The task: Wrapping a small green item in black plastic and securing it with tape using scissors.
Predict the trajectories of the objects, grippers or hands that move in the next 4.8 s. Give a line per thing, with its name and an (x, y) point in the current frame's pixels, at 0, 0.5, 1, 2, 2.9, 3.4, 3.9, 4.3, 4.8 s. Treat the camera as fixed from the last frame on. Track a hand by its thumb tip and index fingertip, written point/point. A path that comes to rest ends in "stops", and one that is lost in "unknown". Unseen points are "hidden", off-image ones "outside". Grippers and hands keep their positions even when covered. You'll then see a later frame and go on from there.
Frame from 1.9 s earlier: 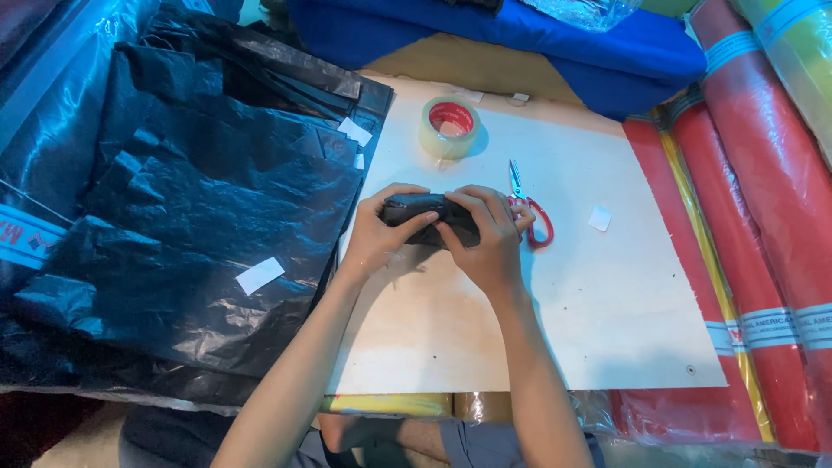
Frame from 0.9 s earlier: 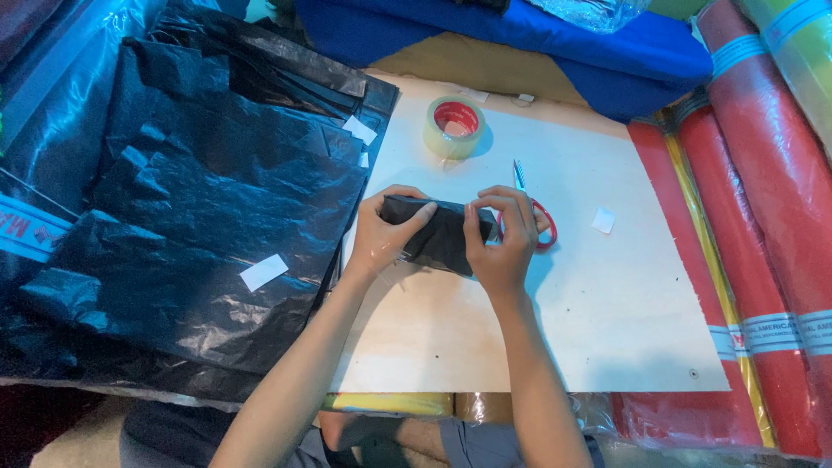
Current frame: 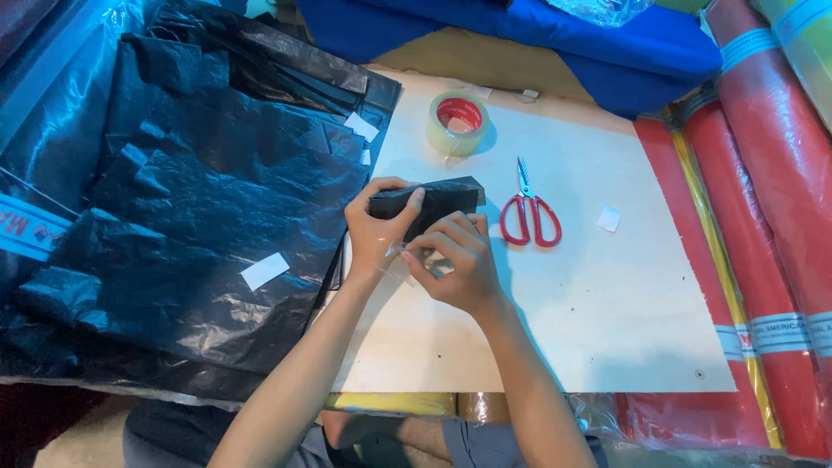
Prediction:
small black plastic-wrapped package: (429, 207) (428, 205) (430, 211) (429, 205) (430, 208) (431, 211) (435, 213) (438, 212) (452, 207)
short strip of clear tape: (395, 251) (399, 257) (444, 191) (426, 198) (428, 198) (434, 198) hidden hidden hidden
left hand: (423, 193)/(413, 184) (423, 189)/(411, 182) (428, 193)/(416, 187) (417, 189)/(422, 185) (422, 192)/(421, 180) (430, 199)/(409, 172) (414, 187)/(421, 178) (424, 199)/(426, 179) (440, 202)/(428, 168)
right hand: (403, 246)/(408, 248) (399, 261)/(402, 268) (468, 205)/(456, 196) (445, 213)/(430, 208) (437, 219)/(428, 184) (443, 217)/(446, 187) (443, 205)/(504, 169) (451, 199)/(488, 171) (467, 187)/(506, 174)

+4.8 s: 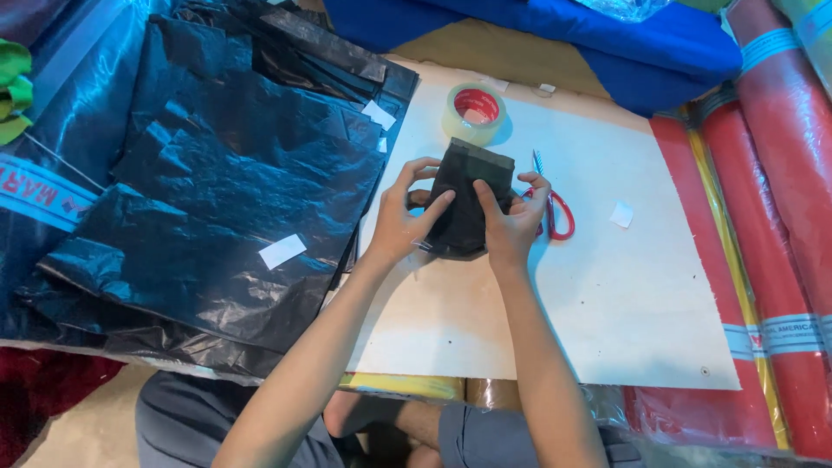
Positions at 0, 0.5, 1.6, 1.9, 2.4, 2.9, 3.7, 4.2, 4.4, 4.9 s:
small black plastic-wrapped package: (464, 200) (456, 207) (456, 202) (455, 187) (445, 206) (447, 215) (450, 217) (472, 187) (469, 188) (465, 180)
left hand: (453, 194)/(442, 160) (441, 177)/(433, 157) (455, 201)/(439, 181) (441, 187)/(423, 172) (437, 180)/(418, 159) (436, 184)/(434, 177) (439, 185)/(435, 176) (443, 185)/(433, 157) (442, 197)/(436, 163) (436, 201)/(434, 190)
right hand: (479, 180)/(519, 169) (500, 173)/(506, 157) (522, 175)/(506, 176) (521, 175)/(511, 166) (478, 189)/(493, 171) (477, 191)/(477, 178) (480, 186)/(474, 188) (509, 172)/(503, 177) (508, 169)/(504, 173) (504, 178)/(502, 176)

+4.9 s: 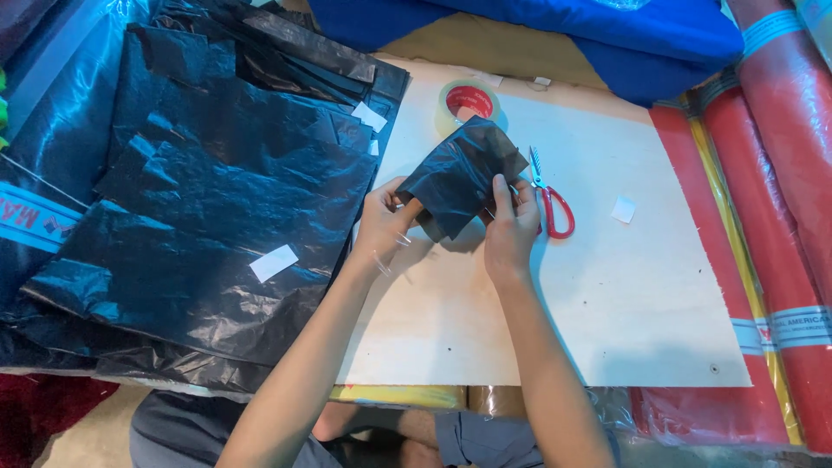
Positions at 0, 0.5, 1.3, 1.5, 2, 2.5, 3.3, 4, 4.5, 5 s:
small black plastic-wrapped package: (459, 178) (445, 203) (469, 187) (464, 185) (452, 160) (424, 170) (440, 182) (433, 185) (448, 177) (448, 180)
left hand: (430, 200)/(428, 189) (433, 185)/(423, 152) (429, 198)/(425, 147) (441, 197)/(429, 150) (383, 156)/(388, 152) (403, 170)/(362, 145) (425, 173)/(409, 157) (410, 170)/(424, 164) (434, 196)/(437, 161) (432, 184)/(434, 167)
right hand: (499, 174)/(498, 172) (474, 184)/(475, 178) (511, 176)/(505, 178) (501, 173)/(499, 177) (482, 184)/(483, 182) (458, 196)/(455, 208) (493, 187)/(489, 180) (452, 214)/(452, 186) (472, 193)/(478, 173) (481, 190)/(479, 168)

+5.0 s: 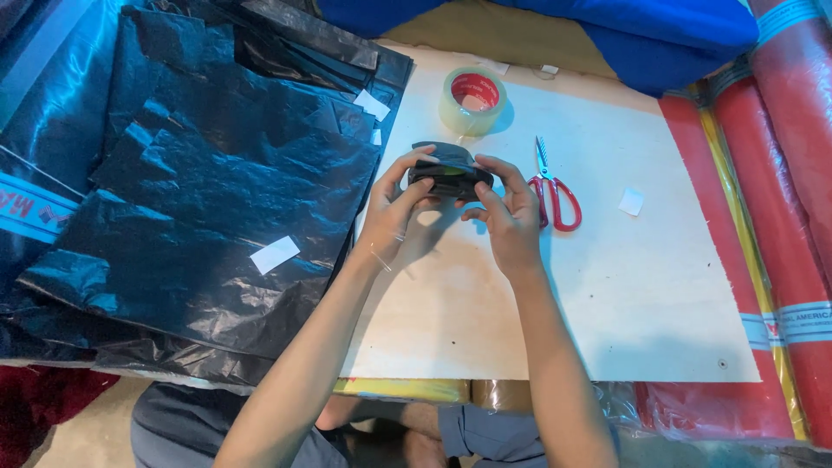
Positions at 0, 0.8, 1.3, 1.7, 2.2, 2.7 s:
left hand: (432, 177)/(434, 159) (435, 184)/(440, 178) (447, 188)/(446, 180) (450, 191)/(448, 174) (445, 188)/(441, 165) (450, 191)/(445, 167)
right hand: (483, 183)/(480, 161) (491, 186)/(481, 189) (485, 183)/(480, 197) (477, 183)/(495, 179) (431, 235)/(444, 231) (415, 231)/(419, 246)

